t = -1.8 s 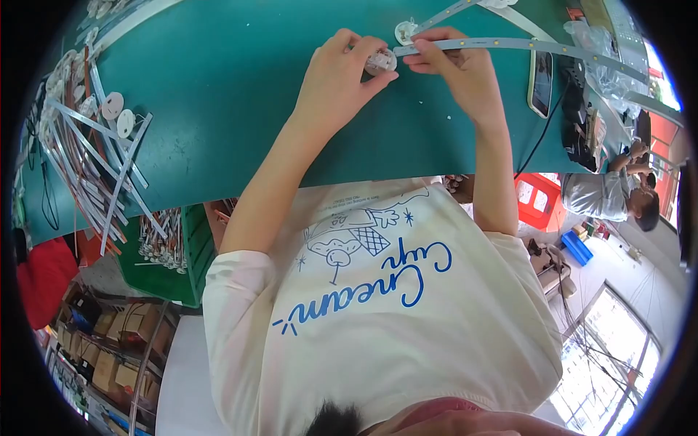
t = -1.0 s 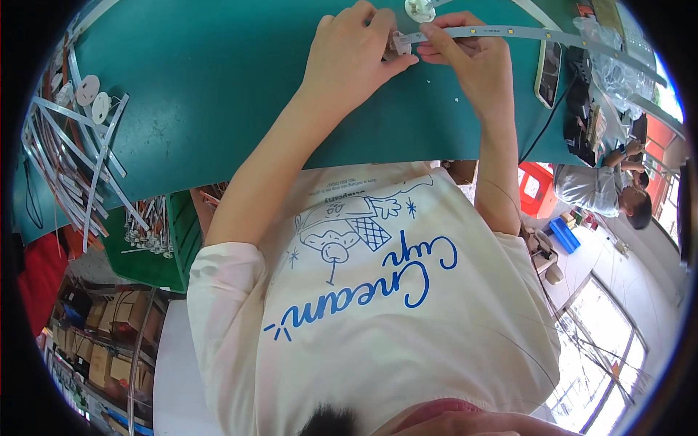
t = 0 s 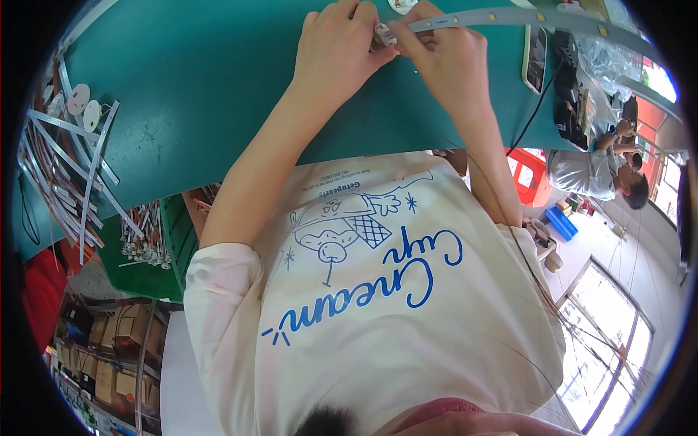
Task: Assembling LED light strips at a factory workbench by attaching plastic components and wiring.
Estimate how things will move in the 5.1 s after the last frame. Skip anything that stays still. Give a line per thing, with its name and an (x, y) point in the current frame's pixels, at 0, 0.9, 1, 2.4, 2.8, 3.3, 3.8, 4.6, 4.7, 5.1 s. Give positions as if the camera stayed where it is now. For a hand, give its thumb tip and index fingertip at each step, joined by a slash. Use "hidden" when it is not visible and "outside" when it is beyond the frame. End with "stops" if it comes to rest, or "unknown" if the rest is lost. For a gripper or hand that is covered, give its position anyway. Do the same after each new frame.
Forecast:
LED strip with round white base: (523, 17) outside outside hidden hidden hidden hidden hidden hidden hidden
LED strip with round white base: (92, 178) (92, 178) (92, 178) (587, 19) (562, 34) (542, 11) outside outside outside outside
left hand: (389, 43)/(368, 24) (379, 19)/outside (373, 15)/outside unknown
right hand: (399, 24)/(410, 26) outside outside outside outside outside outside outside outside outside

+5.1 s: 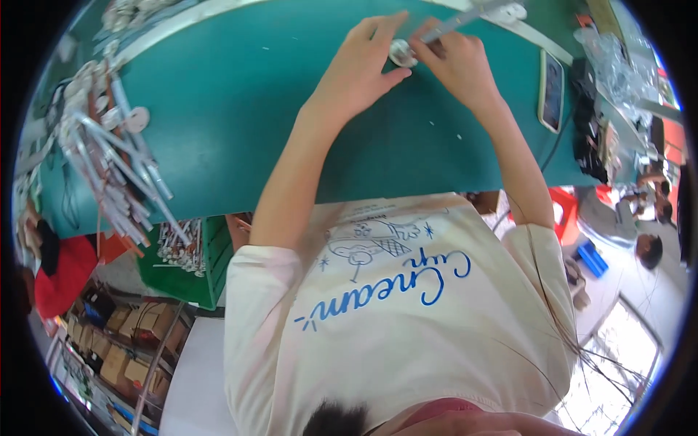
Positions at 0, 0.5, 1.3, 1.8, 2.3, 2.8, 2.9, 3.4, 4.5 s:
LED strip with round white base: hidden hidden (460, 2) (502, 55) (513, 29) (529, 43) (529, 46) (519, 37) (517, 26)
left hand: (401, 57)/(402, 12) (124, 106)/(113, 96) (416, 26)/(408, 6) (373, 67)/(380, 44) (389, 71)/(389, 38) (399, 84)/(398, 61) (399, 81)/(397, 58) (404, 83)/(399, 56) (403, 79)/(399, 45)
right hand: (415, 42)/(422, 42) outside (420, 21)/outside (414, 44)/(402, 35) (427, 39)/(420, 37) (432, 52)/(431, 48) (436, 50)/(435, 47) (425, 55)/(422, 49) (412, 57)/(422, 51)

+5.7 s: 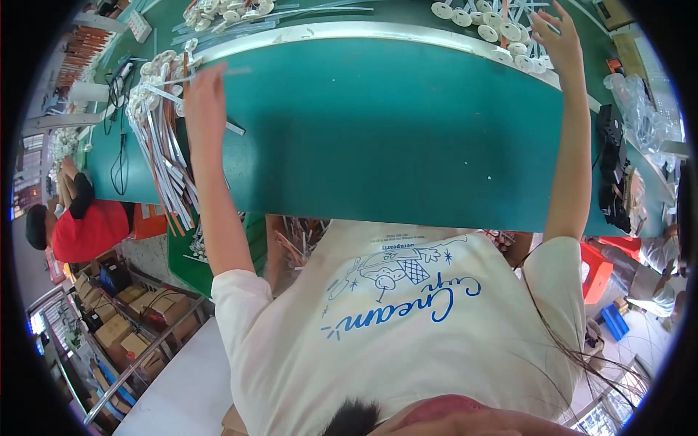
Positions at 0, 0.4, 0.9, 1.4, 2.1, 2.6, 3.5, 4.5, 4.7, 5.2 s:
LED strip with round white base: (205, 75) (429, 5) (532, 61) (555, 102) (565, 101) (549, 71) hidden hidden hidden hidden
LED strip with round white base: (180, 101) (180, 101) (180, 101) (180, 101) (180, 101) (180, 101) (198, 93) (563, 68) (559, 66) (550, 62)
right hand: (537, 13)/(550, 6) (428, 35)/(435, 1) (467, 82)/(460, 79) (477, 110)/(476, 107) (472, 111)/(478, 110) (471, 104)/(476, 102) (532, 38)/(546, 24) (471, 82)/(466, 80) (475, 90)/(473, 86) (470, 94)/(471, 87)

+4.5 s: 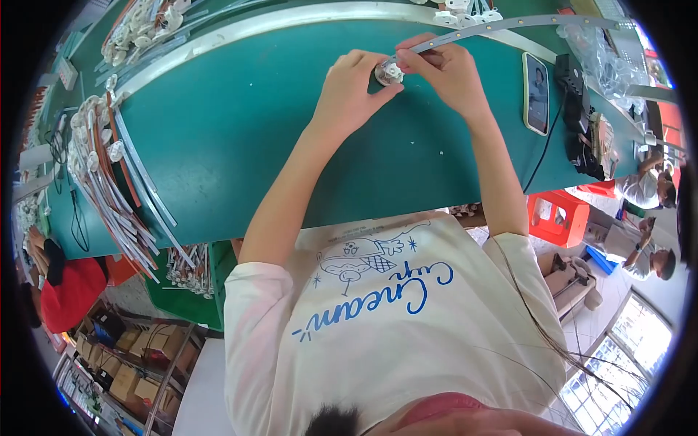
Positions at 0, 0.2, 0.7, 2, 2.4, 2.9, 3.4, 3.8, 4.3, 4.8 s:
LED strip with round white base: (513, 22) (509, 20) (498, 17) (459, 2) hidden hidden hidden hidden hidden hidden
LED strip with round white base: (142, 174) (142, 174) (142, 174) (142, 174) (131, 142) (157, 167) (176, 150) (158, 143) (476, 63) (514, 55)
left hand: (394, 85)/(385, 58) (396, 84)/(389, 64) (397, 84)/(389, 65) (370, 80)/(356, 50) (145, 142)/(131, 142) (140, 143)/(133, 146) (153, 115)/(155, 124) (123, 102)/(127, 97) (381, 35)/(372, 34) (403, 82)/(403, 71)
right hand: (407, 52)/(401, 49) (412, 59)/(409, 55) (407, 64)/(407, 56) (405, 48)/(406, 43) outside outside (450, 19)/outside (428, 45)/(436, 7) (414, 34)/(398, 21) (422, 67)/(420, 63)

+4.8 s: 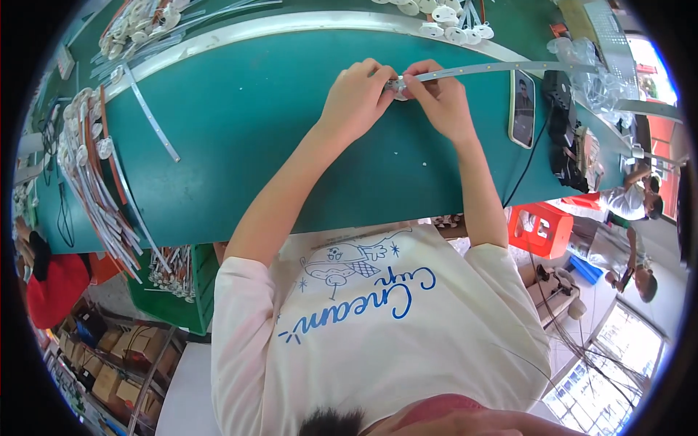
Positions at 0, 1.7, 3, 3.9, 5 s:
LED strip with round white base: (502, 68) (505, 46) hidden hidden hidden
LED strip with round white base: (149, 114) (149, 114) (248, 56) (496, 92) (462, 40)
left hand: (390, 91)/(391, 81) (410, 101)/(395, 89) (210, 64)/(224, 62) (367, 106)/(353, 86) (381, 107)/(363, 95)
right hand: (409, 77)/(407, 74) (417, 82)/(424, 82) (348, 61)/(352, 12) (388, 72)/(383, 67) (387, 89)/(392, 85)

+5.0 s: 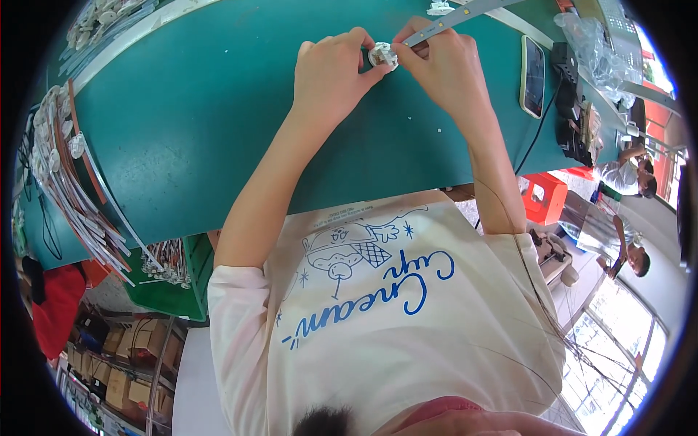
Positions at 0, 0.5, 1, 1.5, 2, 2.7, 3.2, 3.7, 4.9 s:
LED strip with round white base: (491, 3) (436, 12) (431, 36) outside outside hidden hidden hidden hidden
LED strip with round white base: (113, 207) (113, 207) (113, 207) (113, 207) (138, 186) (498, 12) (551, 47) (536, 39) (536, 20)
left hand: (389, 67)/(368, 54) (393, 65)/(367, 53) (395, 58)/(370, 50) (311, 69)/(285, 37) (103, 131)/(92, 131) (347, 9)/outside (395, 58)/(386, 36) (397, 74)/(387, 44) (340, 59)/(314, 12)
right hand: (399, 48)/(404, 44) (403, 36)/(409, 36) (407, 43)/(415, 42) (399, 41)/(407, 38) outside outside (429, 27)/(421, 26) (420, 44)/(423, 42) (412, 46)/(420, 44)

